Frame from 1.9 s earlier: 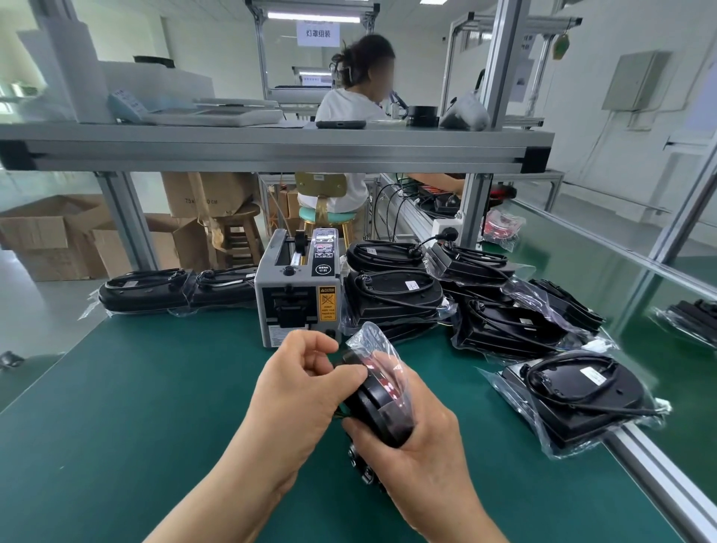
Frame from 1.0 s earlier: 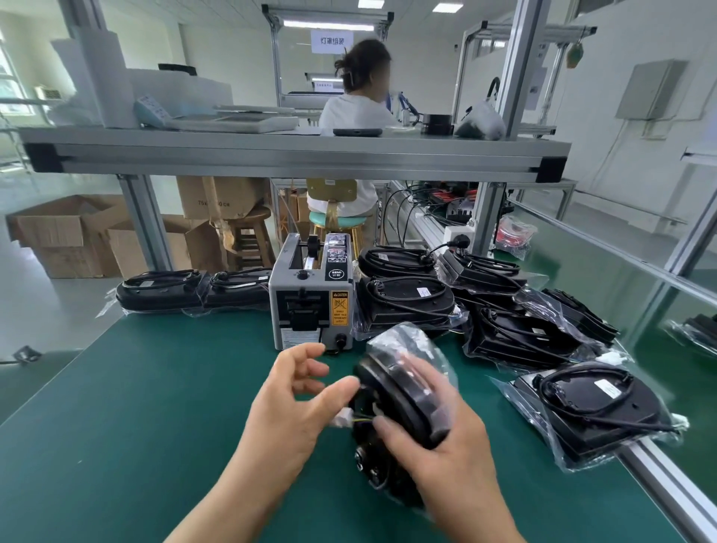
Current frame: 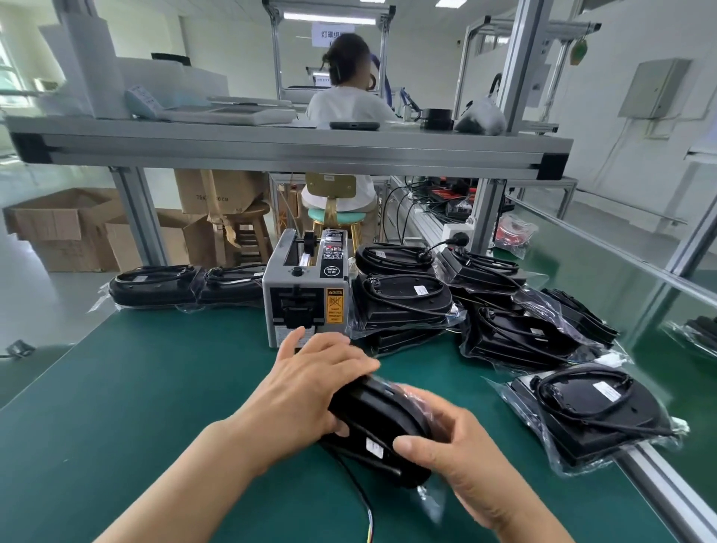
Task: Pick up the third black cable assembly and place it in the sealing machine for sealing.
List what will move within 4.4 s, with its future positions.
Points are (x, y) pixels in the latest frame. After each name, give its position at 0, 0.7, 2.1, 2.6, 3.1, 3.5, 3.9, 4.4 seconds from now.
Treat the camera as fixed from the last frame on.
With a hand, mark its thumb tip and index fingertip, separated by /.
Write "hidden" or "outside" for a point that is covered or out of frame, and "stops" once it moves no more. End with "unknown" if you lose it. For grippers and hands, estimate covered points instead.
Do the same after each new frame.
black cable assembly with clear plastic wrap: (375, 429) (374, 408) (380, 429) (380, 431) (382, 426) (376, 425) (370, 425) (362, 413)
left hand: (349, 431)/(380, 357) (297, 309)/(296, 316) (385, 390)/(384, 400) (384, 391)/(381, 398) (405, 406)/(364, 384) (371, 392)/(362, 382) (353, 391)/(364, 386) (299, 314)/(303, 319)
right hand: (389, 455)/(380, 395) (371, 458)/(388, 405) (363, 468)/(379, 407) (360, 469)/(377, 407) (360, 468)/(380, 410) (362, 467)/(381, 405) (364, 377)/(367, 388) (374, 373)/(362, 391)

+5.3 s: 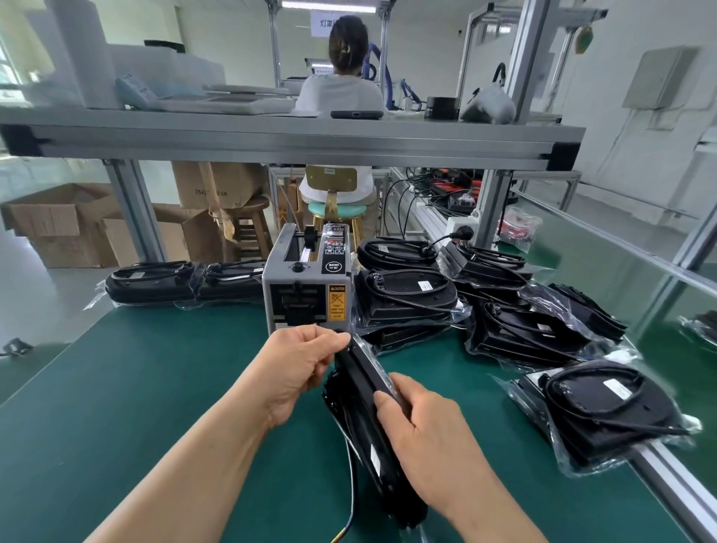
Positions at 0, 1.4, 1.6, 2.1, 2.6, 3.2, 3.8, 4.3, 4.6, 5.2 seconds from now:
black cable assembly with clear plastic wrap: (372, 425) (366, 426) (365, 424) (363, 429) (384, 441) (383, 386) (396, 404) (391, 409) stops
left hand: (348, 335)/(338, 346) (350, 329)/(347, 343) (352, 329)/(348, 345) (353, 347)/(342, 344) (333, 336)/(352, 343) (298, 301)/(297, 306) (345, 315)/(340, 327) (380, 357)/(378, 371) (392, 364)/(387, 373) (385, 366)/(380, 378)
right hand: (379, 387)/(374, 395) (372, 391)/(369, 399) (372, 390)/(369, 398) (365, 392)/(363, 397) (302, 368)/(350, 378) (367, 341)/(386, 295) (396, 387)/(407, 341) (433, 340)/(431, 355) (428, 341)/(427, 354) (425, 346)/(421, 355)

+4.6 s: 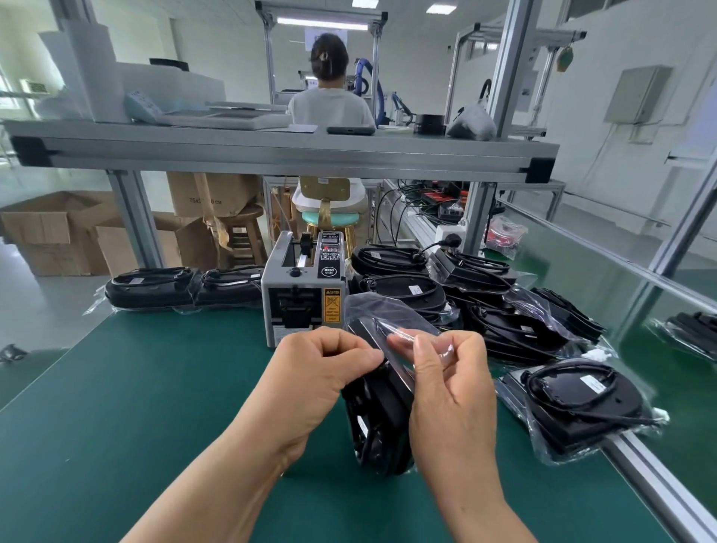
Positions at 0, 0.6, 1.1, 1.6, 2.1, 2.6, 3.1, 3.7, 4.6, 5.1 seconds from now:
black cable assembly with clear plastic wrap: (383, 397) (379, 399) (377, 400) (379, 399) (386, 399) (393, 399) (392, 402) (375, 406) (366, 399) (360, 394)
left hand: (384, 356)/(379, 364) (378, 359)/(373, 369) (377, 356)/(371, 364) (377, 343)/(357, 333) (393, 355)/(363, 338) (386, 373)/(374, 339) (388, 353)/(373, 342) (376, 400)/(365, 350) (354, 398)/(356, 361) (298, 303)/(294, 308)
right hand: (416, 335)/(415, 346) (413, 339)/(410, 348) (404, 337)/(407, 349) (409, 338)/(404, 345) (419, 342)/(416, 348) (433, 341)/(430, 351) (433, 346)/(428, 354) (394, 394)/(394, 400) (369, 412)/(386, 393) (363, 417)/(383, 398)

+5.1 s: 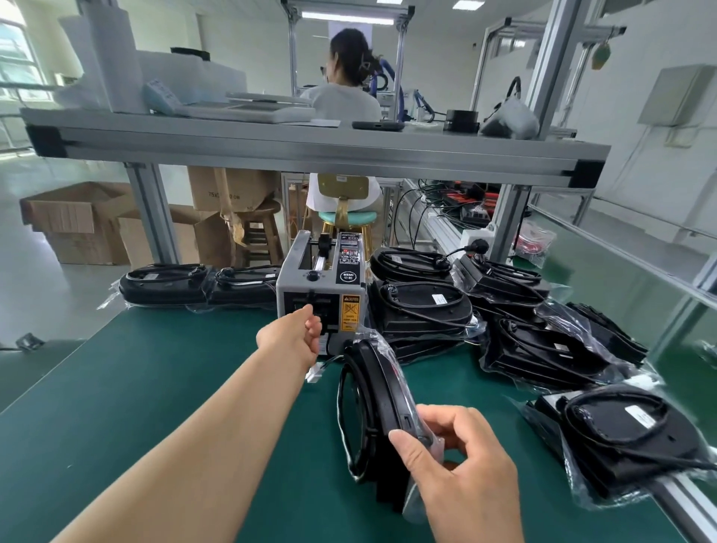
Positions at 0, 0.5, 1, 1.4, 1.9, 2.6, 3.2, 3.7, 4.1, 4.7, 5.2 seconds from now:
black cable assembly with clear plastic wrap: (381, 420) (388, 422) (388, 432) (391, 435) (392, 433) (392, 433) (390, 433) (395, 428) (396, 424) (391, 424) (390, 423)
left hand: (313, 309)/(310, 314) (354, 325)/(344, 333) (409, 410)/(400, 419) (417, 413)/(399, 423) (406, 412)/(395, 423) (404, 406)/(398, 415) (406, 400)/(389, 410) (386, 394)/(407, 398) (376, 398)/(396, 366) (366, 397)/(384, 367) (320, 331)/(329, 327)
right hand: (383, 446)/(407, 427) (392, 446)/(412, 426) (402, 453)/(409, 420) (402, 451)/(410, 421) (403, 451)/(409, 420) (404, 449)/(412, 420) (405, 449)/(411, 421) (405, 395)/(425, 405) (400, 373)/(411, 365) (382, 327)/(396, 344) (383, 308)/(395, 321)

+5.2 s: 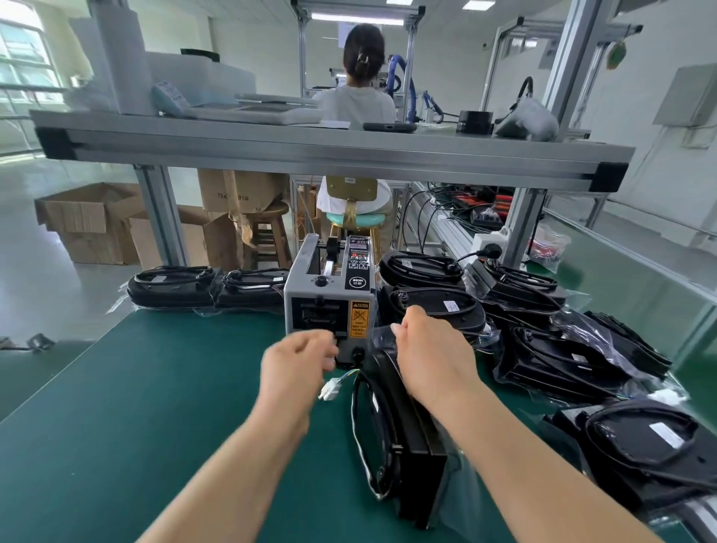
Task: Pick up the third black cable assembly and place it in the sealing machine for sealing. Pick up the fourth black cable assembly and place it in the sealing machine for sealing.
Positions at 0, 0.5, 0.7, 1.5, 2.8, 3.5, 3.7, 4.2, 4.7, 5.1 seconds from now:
black cable assembly with clear plastic wrap: (401, 437) (400, 436) (399, 434) (399, 438) (398, 438) (472, 516) outside (277, 426) (202, 321) (224, 312)
left hand: (329, 339)/(338, 335) (320, 314)/(318, 316) (317, 314)/(313, 318) (386, 357)/(378, 367) (384, 356)/(361, 349) (327, 399)/(331, 390) (380, 482)/(388, 422) (242, 414)/(247, 402) (191, 322)/(194, 331) (210, 312)/(192, 323)
right hand: (395, 316)/(407, 330) (365, 325)/(396, 331) (370, 330)/(385, 339) (385, 329)/(388, 346) (379, 327)/(385, 346) (442, 425)/(409, 395) (466, 470)/(420, 406) (357, 333)/(358, 301) (216, 358)/(263, 332) (234, 352)/(275, 324)

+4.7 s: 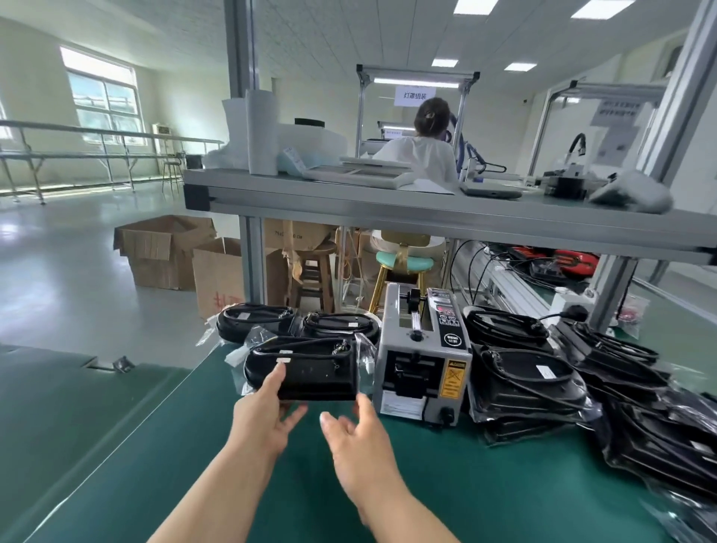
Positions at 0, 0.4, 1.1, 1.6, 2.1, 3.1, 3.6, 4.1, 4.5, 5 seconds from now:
black cable assembly with clear plastic wrap: (305, 367) (317, 358) (320, 370) (329, 376) stops
black cable assembly with clear plastic wrap: (527, 380) (527, 380) (527, 380) (527, 380) (544, 405) outside outside outside outside outside
left hand: (288, 366)/(288, 374) (300, 356)/(277, 364) (300, 365)/(268, 386) (523, 383)/(509, 412) (516, 417)/(506, 432) (622, 521)/(609, 507) (576, 431)/(548, 385) (530, 422)/(538, 423) (687, 537)/(664, 499) outside
right hand: (322, 408)/(358, 383) (329, 401)/(364, 375) (354, 423)/(364, 396) (546, 447)/(547, 429) (579, 421)/(562, 437) outside outside/(637, 518) outside/(581, 490) outside/(577, 469) outside/(582, 463)

